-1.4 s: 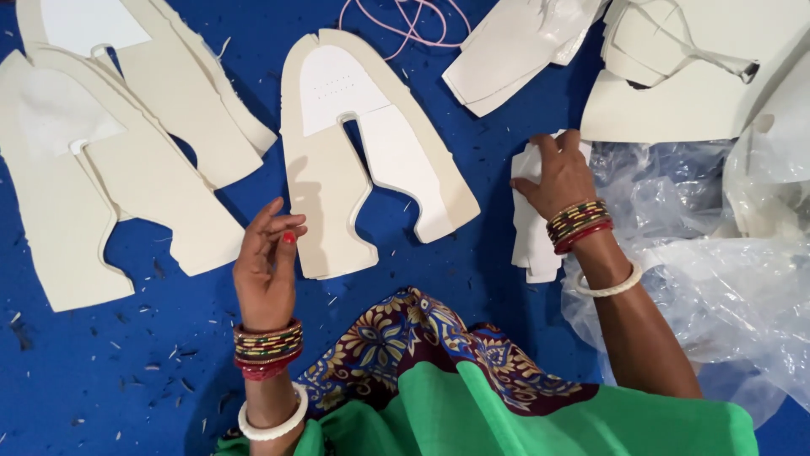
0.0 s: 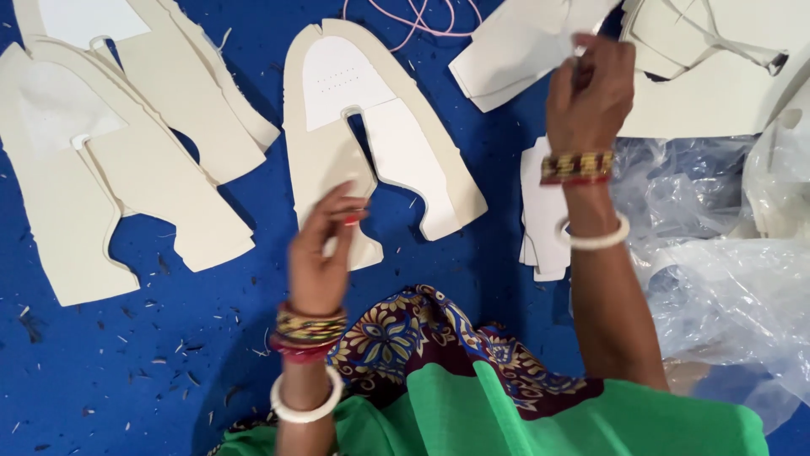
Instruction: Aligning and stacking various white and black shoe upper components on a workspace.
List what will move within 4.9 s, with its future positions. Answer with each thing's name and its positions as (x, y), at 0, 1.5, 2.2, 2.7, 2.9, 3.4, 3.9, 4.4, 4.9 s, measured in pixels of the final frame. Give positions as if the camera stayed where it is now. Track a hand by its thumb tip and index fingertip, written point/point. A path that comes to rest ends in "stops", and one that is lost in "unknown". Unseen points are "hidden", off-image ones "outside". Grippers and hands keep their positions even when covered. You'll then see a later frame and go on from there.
white adhesive lining piece with peel-off backing: (576, 28) (524, 57) (551, 46) (505, 52) (505, 55) (531, 37) (449, 185) (441, 147) (439, 149)
left hand: (354, 218)/(351, 182) (521, 100)/(532, 87) (533, 66)/(535, 53) (485, 103)/(488, 92) (482, 107)/(487, 96) (469, 142)/(503, 116) (448, 186)/(469, 157) (451, 204)/(460, 207) (444, 212)/(458, 208)
right hand: (575, 59)/(588, 33) (552, 86)/(560, 70) (583, 34)/(584, 46) outside/(568, 4) outside outside/(548, 14) (476, 232)/(441, 162) (443, 84)/(434, 91) (438, 65)/(429, 81)

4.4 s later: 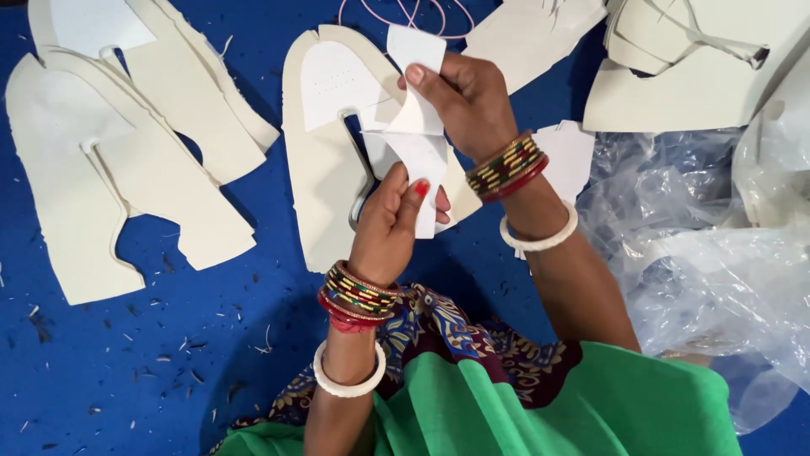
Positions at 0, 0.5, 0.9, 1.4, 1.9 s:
left hand: (425, 184)/(434, 188) (420, 194)/(433, 191) (421, 199)/(435, 193) (422, 202)/(434, 208) (423, 209)/(436, 206)
right hand: (412, 75)/(406, 85) (409, 62)/(404, 79) (410, 58)/(407, 76) (413, 40)/(418, 66) (416, 25)/(427, 53)

